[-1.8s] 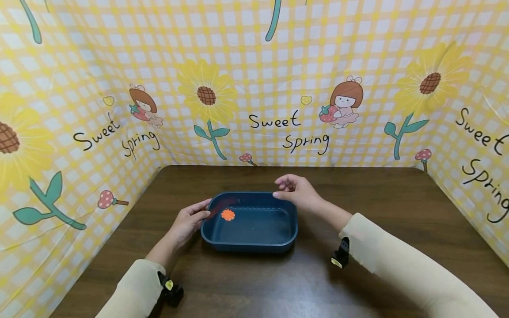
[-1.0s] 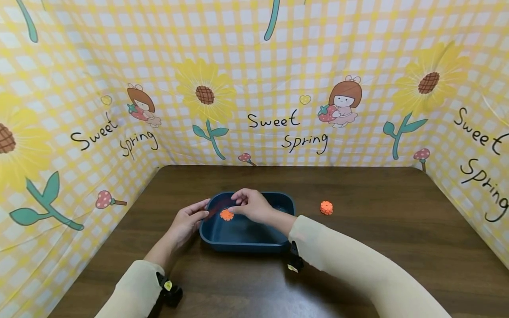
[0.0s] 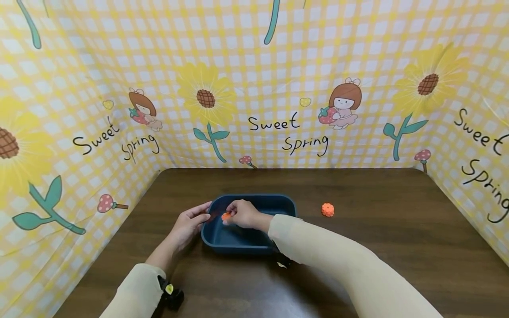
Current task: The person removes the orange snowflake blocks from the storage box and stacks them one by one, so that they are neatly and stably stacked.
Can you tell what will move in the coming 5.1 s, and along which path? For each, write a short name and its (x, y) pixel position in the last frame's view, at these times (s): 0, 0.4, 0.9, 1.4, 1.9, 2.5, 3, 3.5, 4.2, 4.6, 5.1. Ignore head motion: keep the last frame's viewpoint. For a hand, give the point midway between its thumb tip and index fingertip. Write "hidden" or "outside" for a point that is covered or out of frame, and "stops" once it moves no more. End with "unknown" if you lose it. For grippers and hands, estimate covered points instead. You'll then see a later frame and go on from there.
orange snowflake block: (227, 216) (227, 217) (224, 223) (224, 225) (223, 227) (223, 228) (222, 228) (219, 229) (220, 227) (225, 225) (233, 213)
right hand: (217, 215) (219, 216) (217, 222) (215, 224) (214, 225) (215, 228) (215, 229) (212, 228) (215, 224) (216, 219) (225, 210)

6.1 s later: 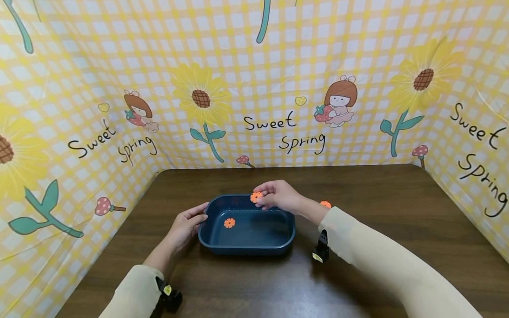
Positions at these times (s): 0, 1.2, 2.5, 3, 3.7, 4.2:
orange snowflake block: (257, 197) (311, 186) (325, 202) (324, 204) stops
right hand: (247, 195) (300, 187) (315, 201) stops

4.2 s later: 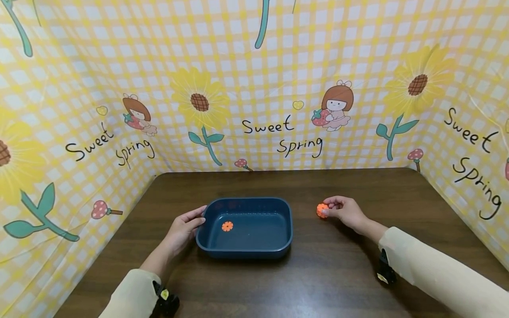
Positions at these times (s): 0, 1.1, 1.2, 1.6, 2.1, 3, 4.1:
right hand: (314, 207) (283, 194) (276, 195) (249, 199) (225, 207) (215, 217) (219, 230)

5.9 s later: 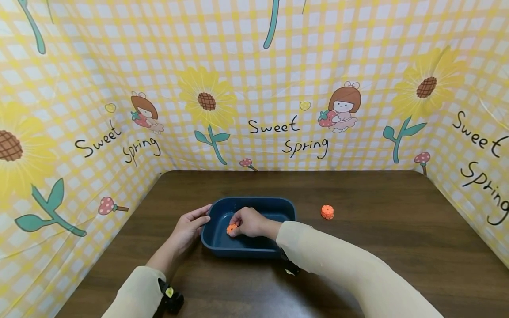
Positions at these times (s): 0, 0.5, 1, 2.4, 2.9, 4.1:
orange snowflake block: (232, 229) (236, 219) (252, 208) (319, 201) (328, 204) (328, 209)
right hand: (222, 229) (226, 220) (242, 208) (309, 202) (319, 205) (318, 208)

